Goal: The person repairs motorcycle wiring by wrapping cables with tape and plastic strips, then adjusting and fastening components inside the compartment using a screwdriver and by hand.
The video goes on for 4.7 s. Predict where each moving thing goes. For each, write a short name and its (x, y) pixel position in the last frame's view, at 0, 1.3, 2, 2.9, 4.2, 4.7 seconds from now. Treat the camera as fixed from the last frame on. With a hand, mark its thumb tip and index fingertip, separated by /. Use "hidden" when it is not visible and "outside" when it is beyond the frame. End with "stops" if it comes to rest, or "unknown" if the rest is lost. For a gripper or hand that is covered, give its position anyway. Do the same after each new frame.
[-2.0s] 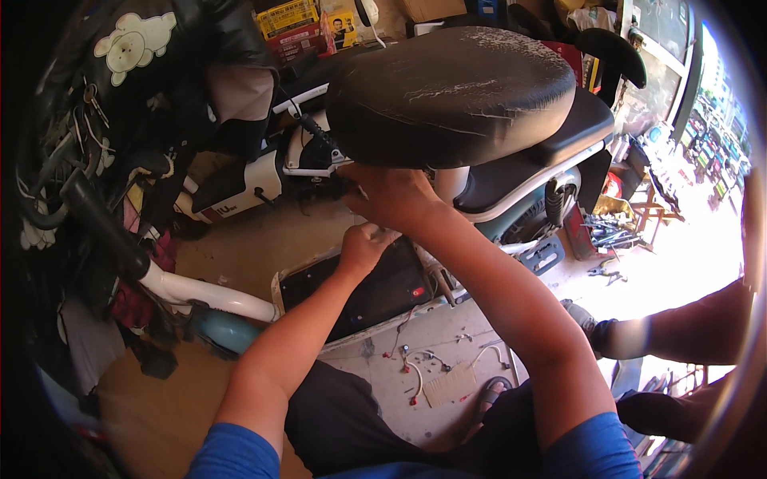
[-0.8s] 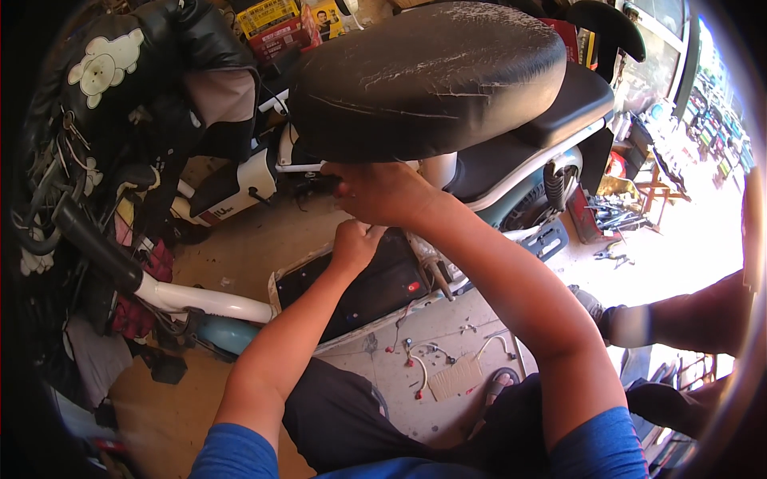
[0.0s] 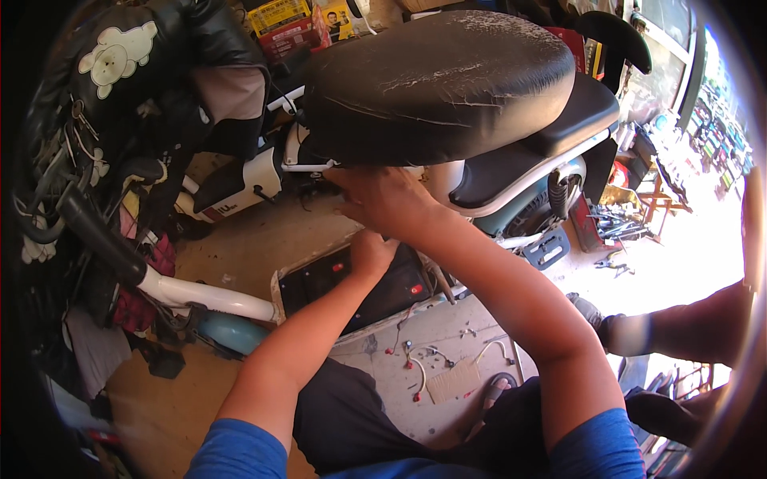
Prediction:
screwdriver with red and yellow handle: (385, 237) (391, 230) (374, 217) (352, 190) (495, 317) (456, 282)
left hand: (404, 233)/(390, 232) (405, 235)/(392, 230) (406, 238)/(396, 235) (412, 237)/(404, 234) (398, 258)/(395, 235) (361, 297)/(356, 266)
right hand: (345, 203)/(340, 181) (355, 190)/(346, 169) (348, 188)/(362, 196) (325, 186)/(342, 199) (458, 325)/(471, 304) (484, 352)/(478, 320)

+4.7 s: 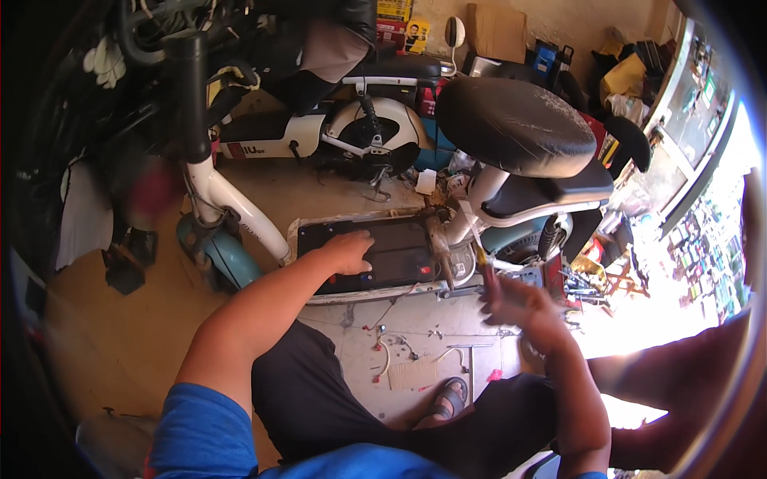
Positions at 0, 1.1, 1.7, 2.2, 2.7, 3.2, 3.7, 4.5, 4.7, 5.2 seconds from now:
screwdriver with red and yellow handle: (482, 257) (445, 205) (486, 288) (487, 291) (494, 290) (486, 317) (462, 291) (470, 271) stops
left hand: (371, 265)/(374, 239) (364, 295)/(379, 249) (344, 239)/(343, 229) (332, 239)/(344, 224) (327, 230)/(339, 208) (324, 233)/(339, 211) (328, 236)/(344, 214) (316, 225)/(331, 203) (311, 235)/(326, 215) (314, 239)/(332, 213)
right hand: (492, 312)/(486, 293) (421, 213)/(427, 206) (451, 311)/(454, 305) (461, 319)/(458, 307) (472, 315)/(466, 301) (490, 345)/(473, 334) (471, 316)/(471, 297) (480, 288)/(480, 271) stops

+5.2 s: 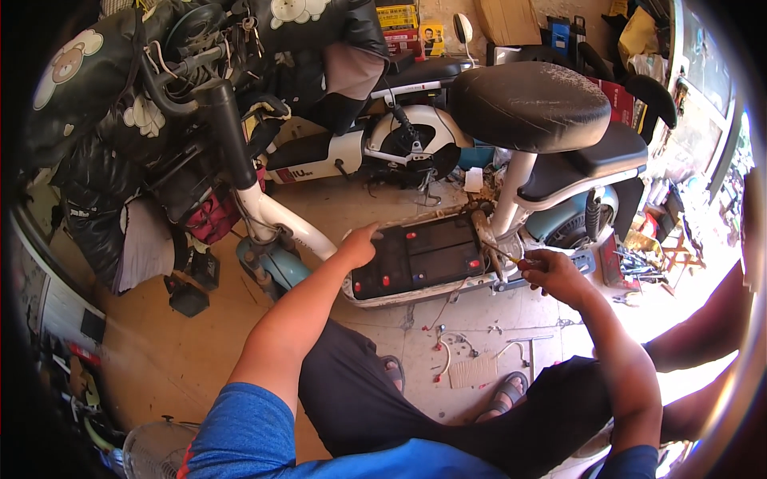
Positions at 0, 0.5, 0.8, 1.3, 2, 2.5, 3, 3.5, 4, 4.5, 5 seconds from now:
screwdriver with red and yellow handle: (515, 261) (515, 261) (511, 259) (517, 261) (512, 262) (509, 228) (511, 216) (499, 250) (475, 252) (490, 241) (507, 229)
red battery wire with terminal cap: (445, 305) (445, 305) (445, 305) (445, 305) (445, 305) (445, 305) (453, 295) (456, 292) (449, 281) (452, 280) (471, 269)
left hand: (365, 248)/(379, 222) (356, 233)/(370, 210) (353, 252)/(366, 234) (353, 250)/(357, 240) (391, 281)/(400, 279) (446, 284)/(454, 284) (457, 331)/(446, 324) (447, 311)/(442, 317) (440, 287)/(431, 280) (438, 285)/(432, 284) (466, 275)/(460, 274)
right hand: (525, 275)/(527, 260) (525, 274)/(526, 260) (523, 274)/(524, 258) (527, 275)/(527, 260) (526, 275)/(525, 261) (526, 255)/(527, 229) (521, 244)/(519, 230) (500, 272)/(512, 270) (480, 273)/(489, 266) (489, 263)/(499, 261) (503, 247)/(512, 252)

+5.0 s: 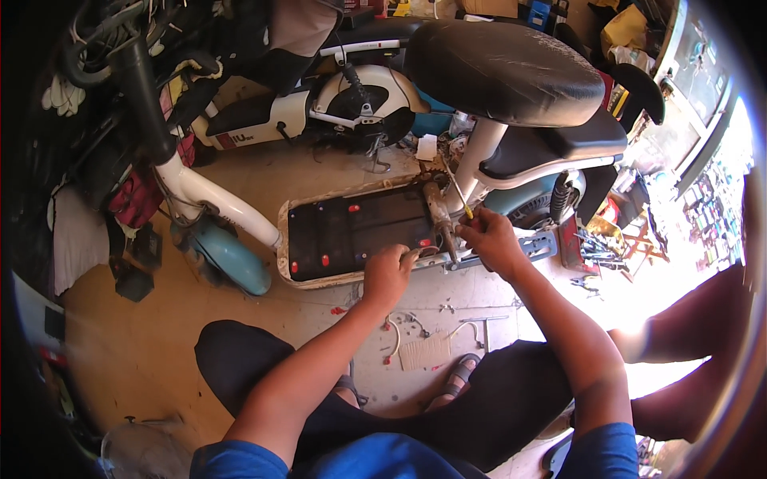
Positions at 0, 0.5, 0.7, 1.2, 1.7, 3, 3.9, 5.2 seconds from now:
screwdriver with red and yellow handle: (466, 207) (476, 228) (478, 228) (467, 230) (479, 231) (484, 229) (502, 233) (498, 348)
red battery wire with terminal cap: (423, 249) (440, 247) (440, 249) (435, 295) (442, 256) (428, 256) (429, 272) (421, 286)
left hand: (417, 255)/(410, 254) (438, 251)/(430, 246) (445, 252)/(438, 238) (444, 247)/(438, 245) (439, 255)/(436, 252) (413, 265)/(413, 260) (426, 307)/(425, 286) (443, 328)/(434, 325)
right hand: (460, 228)/(471, 233) (472, 248)/(482, 251) (473, 248)/(483, 249) (466, 251)/(475, 250) (476, 251)/(485, 252) (482, 249)/(487, 247) (501, 257)/(504, 254) (494, 353)/(501, 347)

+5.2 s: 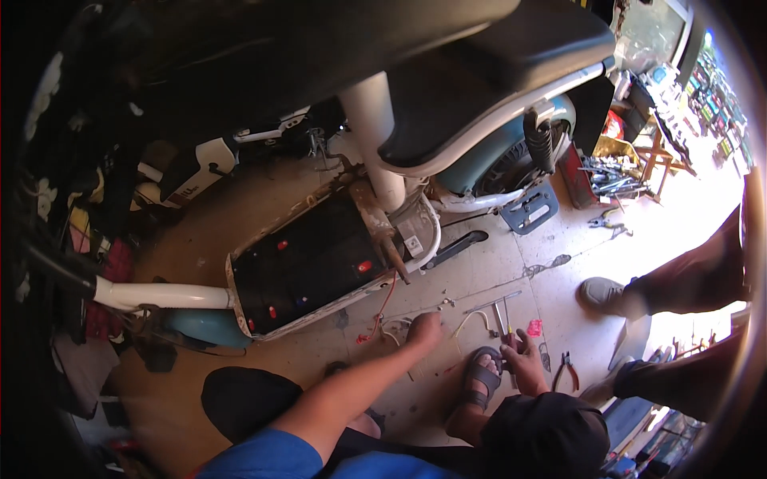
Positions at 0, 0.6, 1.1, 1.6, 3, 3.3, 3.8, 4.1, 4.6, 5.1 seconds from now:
screwdriver with red and yellow handle: (509, 336) (415, 308) (353, 335) (359, 340) (438, 268) (446, 269) (437, 269) (455, 260) (425, 292) (418, 293)
red battery wire with terminal cap: (385, 305) (385, 305) (385, 305) (385, 305) (398, 287) (378, 268) (379, 261) (387, 270) (381, 271) (379, 279)
small metal terminal screw: hidden (324, 254) (262, 252) (266, 260) hidden hidden hidden hidden hidden hidden
left hand: (444, 323)/(434, 322) (301, 251)/(327, 254) (246, 255)/(269, 249) (254, 261)/(276, 253) (384, 328)/(377, 318) (357, 281)/(344, 266) (345, 240)/(346, 235) (364, 259)/(366, 248) (355, 260)/(356, 248) (342, 249)/(349, 250)
right hand: (503, 346)/(514, 331) (504, 384)/(522, 332) (439, 392)/(431, 373) (450, 393)/(442, 373) (528, 336)/(544, 287) (533, 332)/(547, 284) (522, 322)/(536, 280) (532, 313)/(545, 274) (488, 321)/(502, 290) (479, 316)/(491, 286)

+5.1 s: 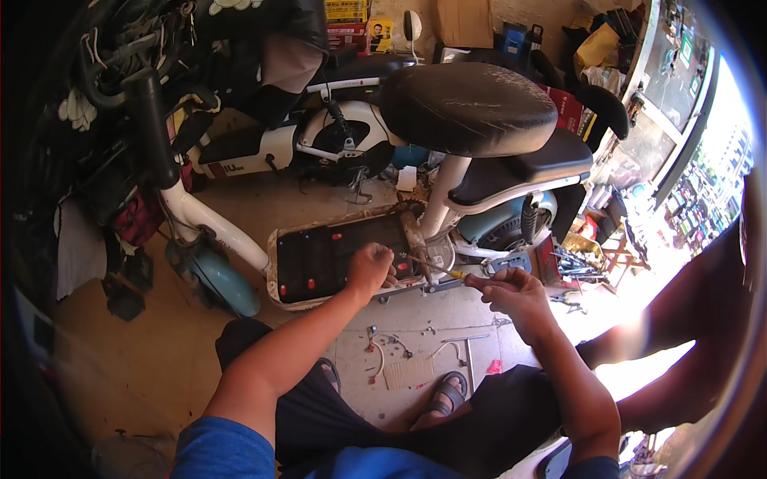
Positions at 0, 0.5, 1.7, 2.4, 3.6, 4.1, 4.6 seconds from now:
screwdriver with red and yellow handle: (454, 274) (457, 277) (432, 266) (414, 247) (398, 240) stops
red battery wire with terminal cap: (403, 284) (411, 284) (416, 287) (417, 289) (420, 287) stops
left hand: (390, 252)/(392, 255) (396, 249)/(407, 255) (398, 275)/(400, 263) (402, 273)/(403, 262) (407, 270)/(398, 262) stops
right hand: (489, 289)/(495, 279) (486, 291)/(494, 282) (440, 264)/(445, 257) (423, 244)/(425, 230) (393, 226)/(401, 202) (391, 228)/(397, 203) (391, 223)/(395, 200)

